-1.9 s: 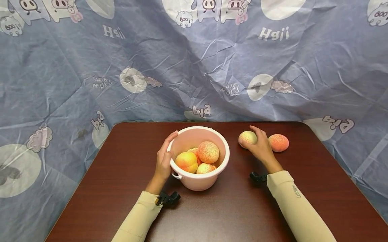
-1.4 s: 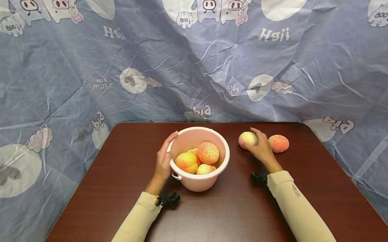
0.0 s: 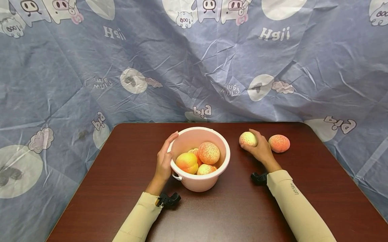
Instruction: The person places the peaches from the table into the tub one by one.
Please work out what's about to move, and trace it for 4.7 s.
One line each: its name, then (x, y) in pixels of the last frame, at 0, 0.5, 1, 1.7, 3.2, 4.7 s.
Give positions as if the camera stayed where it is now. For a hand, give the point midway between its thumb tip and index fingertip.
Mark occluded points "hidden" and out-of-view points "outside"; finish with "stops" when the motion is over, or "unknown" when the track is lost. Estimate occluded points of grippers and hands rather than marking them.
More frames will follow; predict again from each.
pale yellow peach: (248, 140) (248, 140) (248, 140) (249, 140) (245, 135) (237, 127)
right hand: (251, 137) (251, 137) (251, 137) (252, 137) (247, 134) (238, 126)

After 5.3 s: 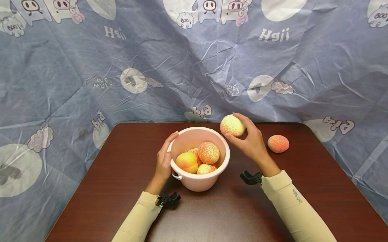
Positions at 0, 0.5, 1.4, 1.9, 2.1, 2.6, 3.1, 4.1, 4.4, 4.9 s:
pale yellow peach: (233, 126) (227, 127) (217, 136) (211, 143) (209, 145) (206, 150) (204, 154) stops
right hand: (234, 125) (229, 127) (218, 136) (212, 143) (210, 146) (207, 151) (205, 156) stops

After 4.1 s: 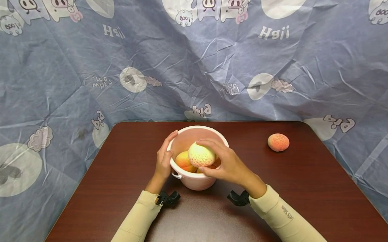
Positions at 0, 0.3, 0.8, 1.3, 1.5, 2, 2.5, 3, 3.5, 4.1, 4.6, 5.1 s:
pale yellow peach: (202, 154) (202, 154) (203, 154) (200, 161) (201, 165) stops
right hand: (203, 157) (203, 157) (203, 157) (201, 157) (201, 157) (201, 158) (202, 157) (205, 152) (212, 148) (223, 141) (236, 137) (248, 134)

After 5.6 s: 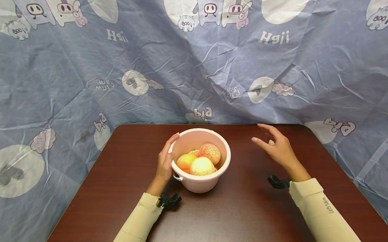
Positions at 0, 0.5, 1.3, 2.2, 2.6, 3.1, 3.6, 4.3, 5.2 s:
right hand: (261, 133) (269, 132) (278, 132) (281, 136) (281, 138) stops

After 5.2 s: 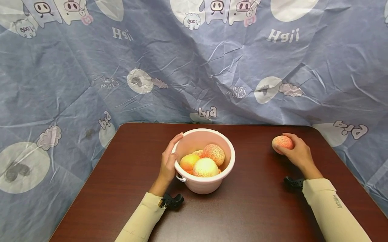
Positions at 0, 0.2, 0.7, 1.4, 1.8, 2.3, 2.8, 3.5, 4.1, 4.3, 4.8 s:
pinkish-red speckled peach: (283, 145) (281, 143) (277, 142) (271, 139) (268, 137) (263, 134) (258, 133) (251, 131) (241, 129) (237, 129) (226, 131)
right hand: (285, 139) (284, 138) (279, 137) (272, 134) (268, 133) (263, 130) (259, 130) (252, 129) (242, 127) (238, 127) (226, 129)

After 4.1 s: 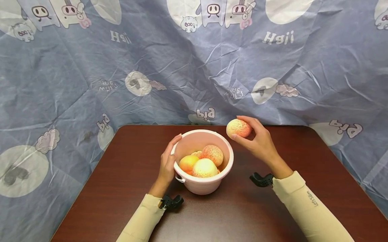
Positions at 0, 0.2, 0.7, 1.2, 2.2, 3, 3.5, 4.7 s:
pinkish-red speckled peach: (239, 129) (235, 129) (224, 131) (215, 133) (201, 137) (199, 142) (198, 142) (194, 146)
right hand: (240, 127) (236, 128) (224, 129) (216, 131) (200, 135) (198, 141) stops

